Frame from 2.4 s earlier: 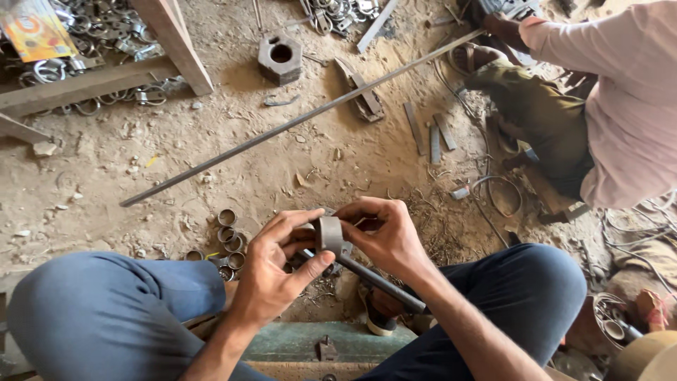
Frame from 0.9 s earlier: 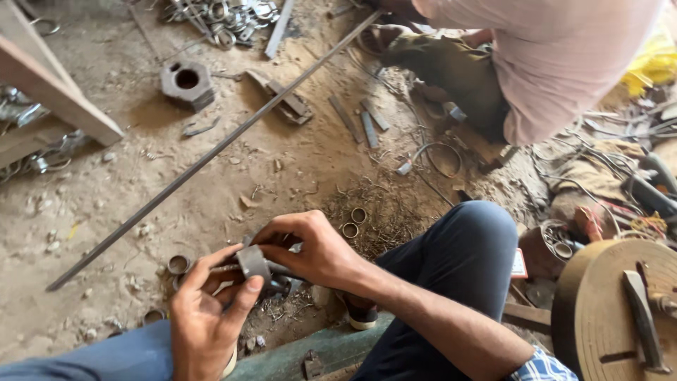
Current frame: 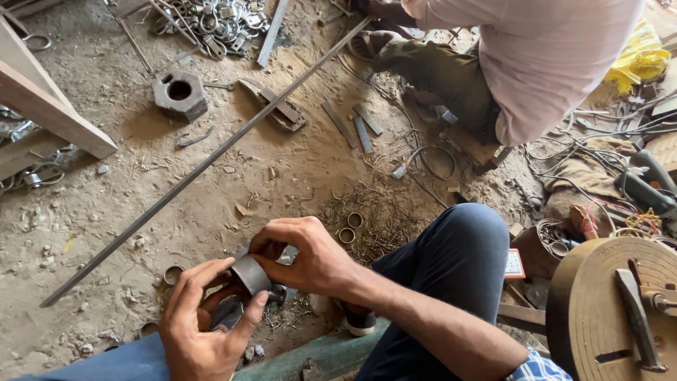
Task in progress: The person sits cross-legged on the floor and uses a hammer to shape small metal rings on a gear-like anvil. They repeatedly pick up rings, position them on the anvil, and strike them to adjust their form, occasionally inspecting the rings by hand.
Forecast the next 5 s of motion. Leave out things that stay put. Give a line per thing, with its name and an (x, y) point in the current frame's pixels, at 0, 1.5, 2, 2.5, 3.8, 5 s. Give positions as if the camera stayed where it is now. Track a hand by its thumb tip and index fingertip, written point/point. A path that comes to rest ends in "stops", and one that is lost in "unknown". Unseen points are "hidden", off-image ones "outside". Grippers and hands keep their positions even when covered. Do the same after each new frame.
wide metal ring: (251, 276) (233, 270) (259, 279) (257, 283) (245, 282) (258, 280)
left hand: (265, 292)/(227, 260) (226, 287)/(222, 248) (273, 301)/(244, 260) (263, 302)/(246, 260) (245, 299)/(240, 258) (271, 302)/(247, 258)

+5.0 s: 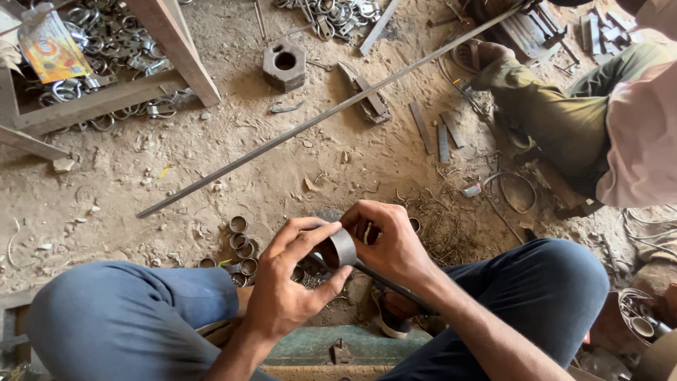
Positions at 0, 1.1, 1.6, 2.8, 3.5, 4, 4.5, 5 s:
wide metal ring: (336, 249) (298, 229) (318, 234) (303, 226) (285, 211) (299, 220) (279, 202) (331, 214)
ball-peen hammer: (379, 279) (379, 279) (379, 279) (379, 279) (336, 244) (334, 227) (343, 233) (355, 241)
left hand: (346, 272)/(335, 226) (285, 238)/(299, 201) (312, 246)/(314, 209) (308, 238)/(302, 206) (304, 225)/(284, 198) (310, 232)/(292, 200) (297, 215)/(277, 186) (339, 232)/(330, 192)
right hand: (342, 238)/(345, 227) (343, 233)/(334, 212) (334, 266)/(330, 255) (326, 245)/(333, 234) (349, 264)/(332, 227) (338, 242)/(330, 208) (348, 247)/(345, 214) (358, 233)/(350, 209)

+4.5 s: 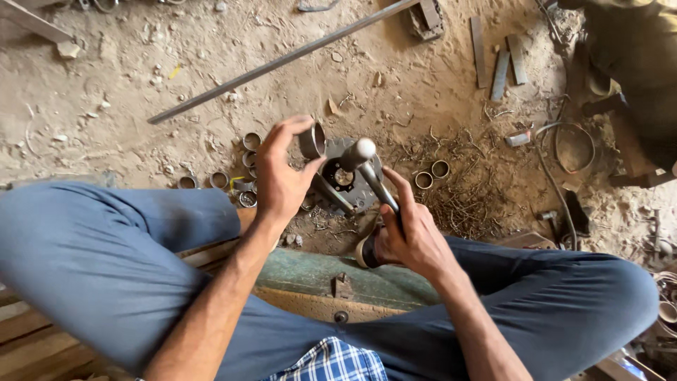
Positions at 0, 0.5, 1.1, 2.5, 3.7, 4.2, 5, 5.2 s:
wide metal ring: (312, 141) (375, 171) (327, 200) (352, 190) (353, 165) (354, 167) (372, 179) (367, 168)
ball-peen hammer: (379, 188) (395, 205) (388, 209) stops
left hand: (329, 159)/(313, 122) (379, 193)/(380, 145) (317, 227)/(334, 177) (350, 225)/(367, 162) (349, 192)/(346, 134) (348, 187)/(353, 135) (377, 215)/(380, 176) (372, 199)/(370, 151)
right hand: (382, 206)/(387, 168) (401, 198)/(398, 169) (352, 225)/(348, 207) (361, 216)/(363, 205) (372, 194)/(370, 173) (411, 168)/(396, 157) (390, 176)/(386, 179) (389, 180)/(387, 176)

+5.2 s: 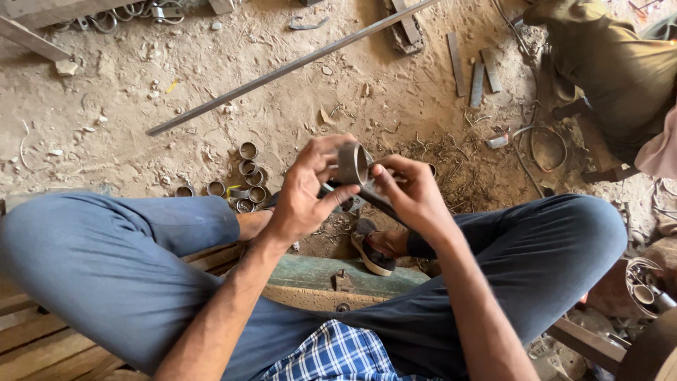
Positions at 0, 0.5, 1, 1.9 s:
wide metal ring: (353, 164) (325, 137) (334, 147) (328, 147)
ball-peen hammer: (383, 205) (373, 186) (385, 151) (374, 160)
left hand: (360, 191)/(354, 146) (333, 154)/(322, 117) (338, 165)/(331, 128) (335, 162)/(324, 128)
right hand: (375, 174)/(373, 171) (380, 203)/(370, 176) (390, 190)/(384, 155) (382, 190)/(373, 155)

